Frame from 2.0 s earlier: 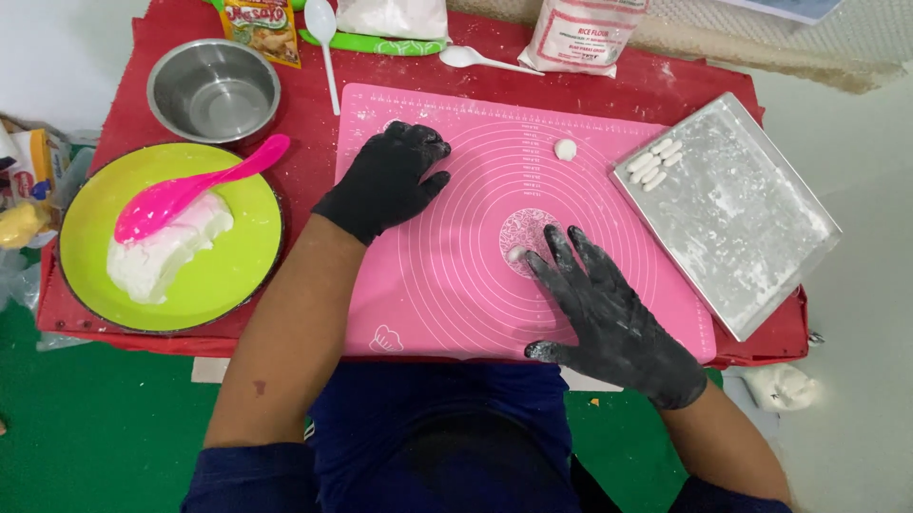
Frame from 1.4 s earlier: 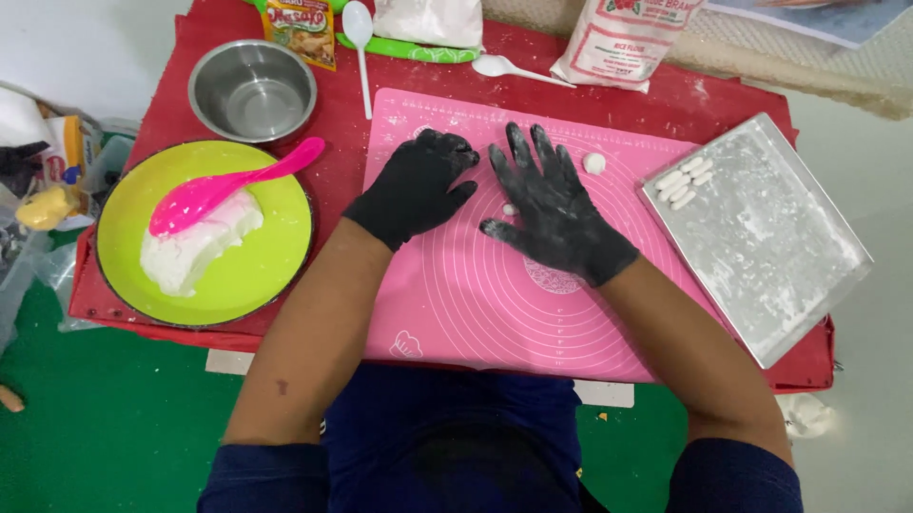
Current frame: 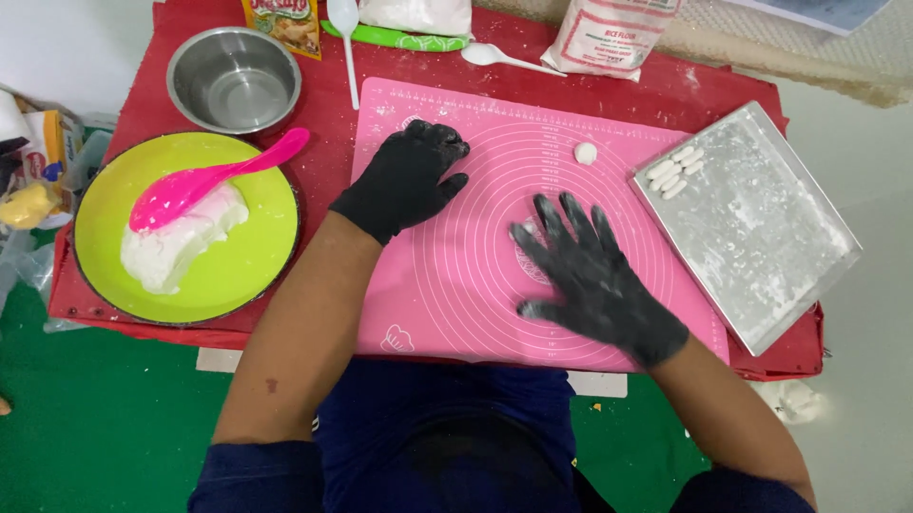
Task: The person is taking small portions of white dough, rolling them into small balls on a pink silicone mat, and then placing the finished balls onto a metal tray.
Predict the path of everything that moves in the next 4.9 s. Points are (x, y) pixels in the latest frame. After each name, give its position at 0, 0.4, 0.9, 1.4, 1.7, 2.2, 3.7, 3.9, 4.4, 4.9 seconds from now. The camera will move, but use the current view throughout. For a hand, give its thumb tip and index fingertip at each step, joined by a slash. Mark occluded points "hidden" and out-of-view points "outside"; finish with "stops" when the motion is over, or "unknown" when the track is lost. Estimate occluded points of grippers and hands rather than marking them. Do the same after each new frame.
small white dough roll: (529, 227) (528, 249) (506, 204) (518, 240) (525, 248) (506, 199) (504, 213) (525, 247) (566, 231) (609, 215)
right hand: (512, 311)/(512, 230) (528, 334)/(536, 248) (477, 218)/(485, 137) (517, 332)/(521, 238) (524, 341)/(534, 246) (476, 223)/(486, 144) (491, 271)/(492, 187) (524, 328)/(522, 249) (529, 282)/(502, 255) (606, 229)/(617, 201)

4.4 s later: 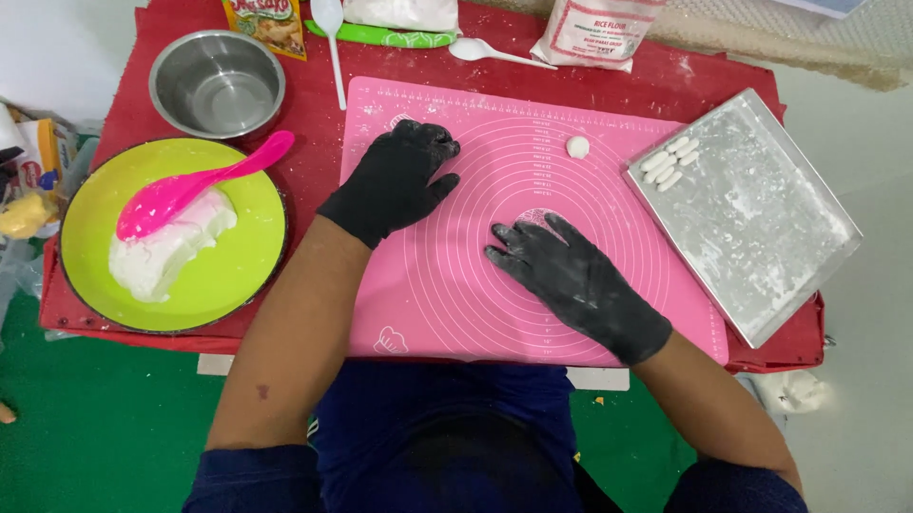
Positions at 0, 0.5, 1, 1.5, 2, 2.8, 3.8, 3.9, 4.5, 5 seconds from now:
small white dough roll: (553, 229) (601, 209) (664, 181) (708, 161) (701, 163) stops
right hand: (522, 279)/(493, 253) (597, 224)/(607, 196) (732, 150)/(727, 142) (729, 161)/(720, 147) (724, 164)/(714, 150) (721, 167)/(709, 151) (720, 159)/(711, 151) (721, 165)/(707, 150) (709, 163)/(708, 153) (715, 168)/(704, 148)

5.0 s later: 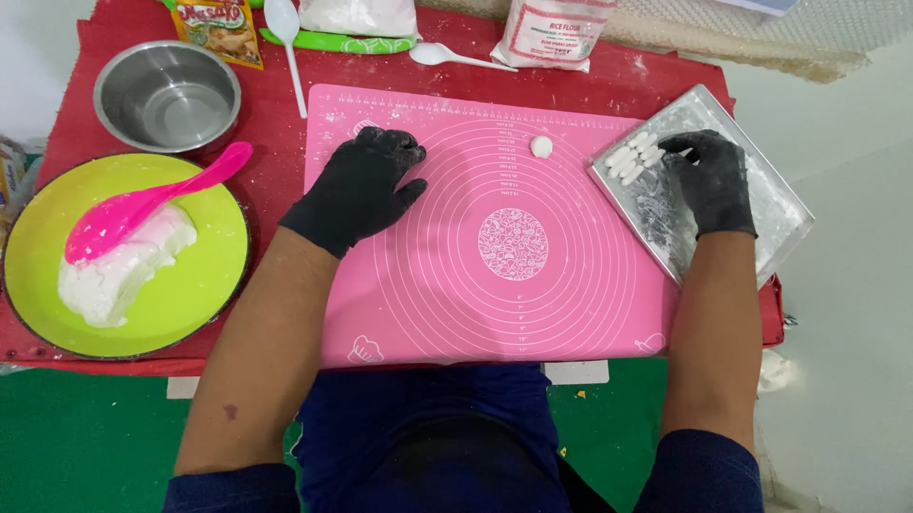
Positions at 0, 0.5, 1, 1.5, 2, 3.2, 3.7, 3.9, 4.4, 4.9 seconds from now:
small white dough ball: (541, 145) (541, 145) (541, 145) hidden hidden (483, 207) (491, 207) (494, 206) (502, 206) (486, 207)
right hand: (673, 160)/(661, 142) (686, 144)/(677, 129) (563, 168)/(551, 140) (543, 141)/(527, 127) (455, 242)/(433, 230) (492, 209)/(474, 196) (450, 244)/(426, 242) (488, 189)/(466, 180) (489, 222)/(480, 198) (481, 217)/(469, 202)

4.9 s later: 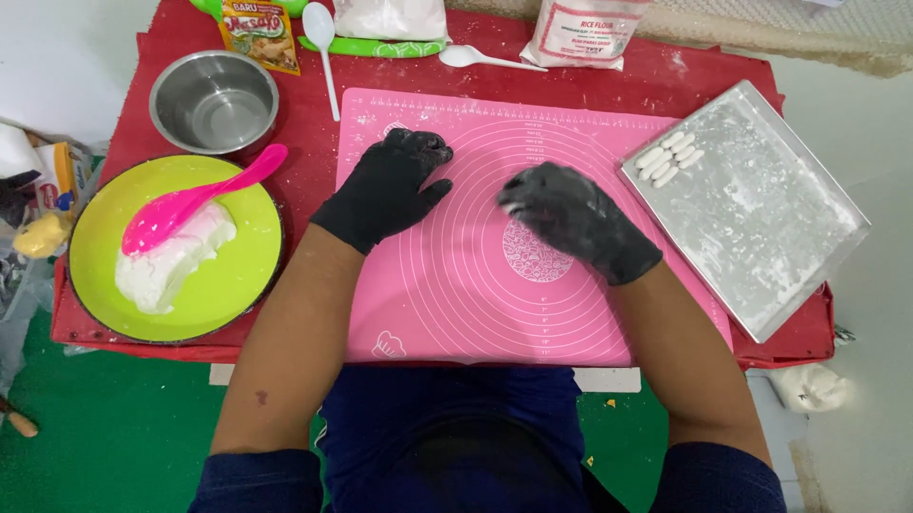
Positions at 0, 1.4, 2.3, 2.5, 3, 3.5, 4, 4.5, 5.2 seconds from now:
small white dough ball: (511, 208) hidden (583, 133) (566, 149) (553, 163) (596, 132) (587, 149) (580, 152) (574, 181)
right hand: (506, 218)/(495, 203) (564, 144)/(553, 134) (584, 131)/(577, 116) (558, 149)/(554, 132) (547, 174)/(543, 151) (597, 134)/(590, 121) (589, 158)/(584, 140) (580, 156)/(576, 137) (563, 193)/(564, 165)

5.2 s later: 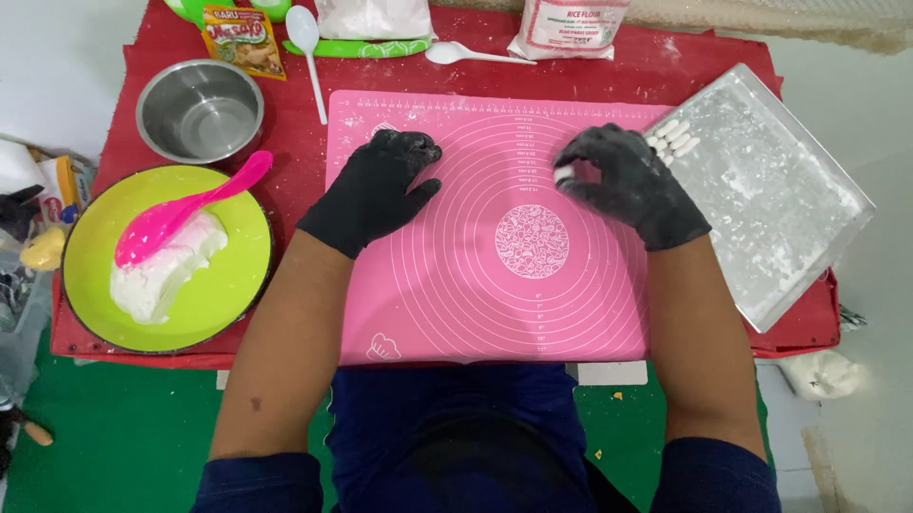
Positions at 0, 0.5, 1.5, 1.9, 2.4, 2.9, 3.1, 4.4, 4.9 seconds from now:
small white dough ball: (564, 175) (580, 198) (585, 147) (587, 180) (561, 172) (565, 160) (557, 167) (494, 220) (490, 206)
left hand: (441, 184)/(434, 149) (442, 182)/(434, 149) (442, 185)/(435, 149) (440, 184)/(434, 149) (442, 183)/(435, 148) (442, 183)/(434, 148) (442, 182)/(434, 147) (501, 239)/(515, 213) (498, 215)/(501, 204)
right hand: (554, 188)/(553, 159) (573, 210)/(574, 186) (584, 147)/(576, 142) (575, 191)/(572, 169) (555, 180)/(553, 157) (571, 163)/(559, 147) (517, 215)/(509, 194) (487, 228)/(488, 205) (487, 218)/(480, 195)

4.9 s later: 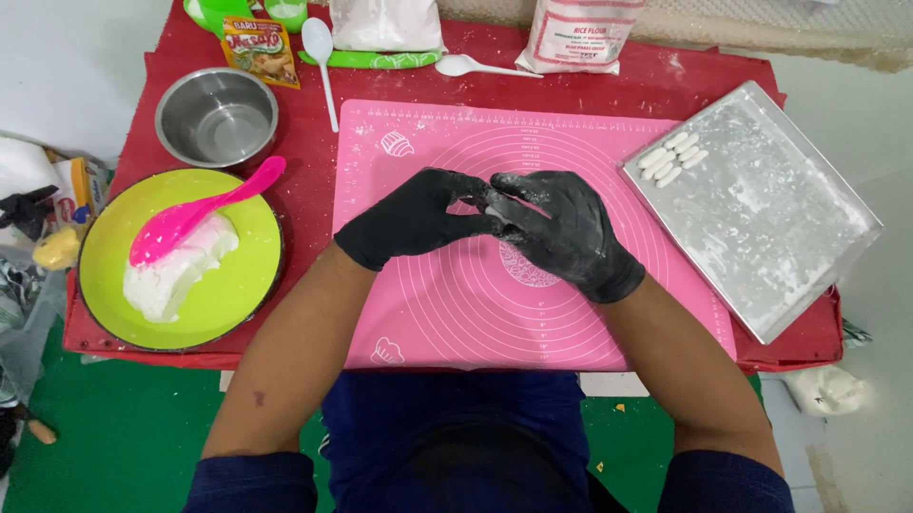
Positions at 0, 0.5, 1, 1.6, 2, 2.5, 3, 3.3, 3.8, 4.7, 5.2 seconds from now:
small white dough ball: (495, 214) (499, 220) (489, 205) (487, 201) (516, 201) (506, 215) (496, 213) (497, 226) hidden hidden (505, 208)
small white dough piece: hidden hidden hidden hidden (475, 167) (482, 171) hidden hidden hidden hidden (450, 188)
left hand: (503, 223)/(506, 212) (495, 212)/(501, 213) (499, 215)/(495, 206) (493, 202)/(489, 207) (479, 172)/(485, 160) (479, 171)/(490, 167) (495, 221)/(500, 211) (492, 220)/(495, 219) (500, 226)/(504, 216) (498, 214)/(498, 208) (473, 205)/(475, 168)
right hand: (492, 226)/(486, 203) (496, 226)/(492, 202) (509, 223)/(498, 207) (504, 216)/(499, 203) (514, 211)/(509, 188) (511, 219)/(503, 208) (501, 220)/(498, 190) (497, 228)/(492, 208) (504, 227)/(494, 211) (502, 218)/(497, 198) (505, 215)/(494, 197)

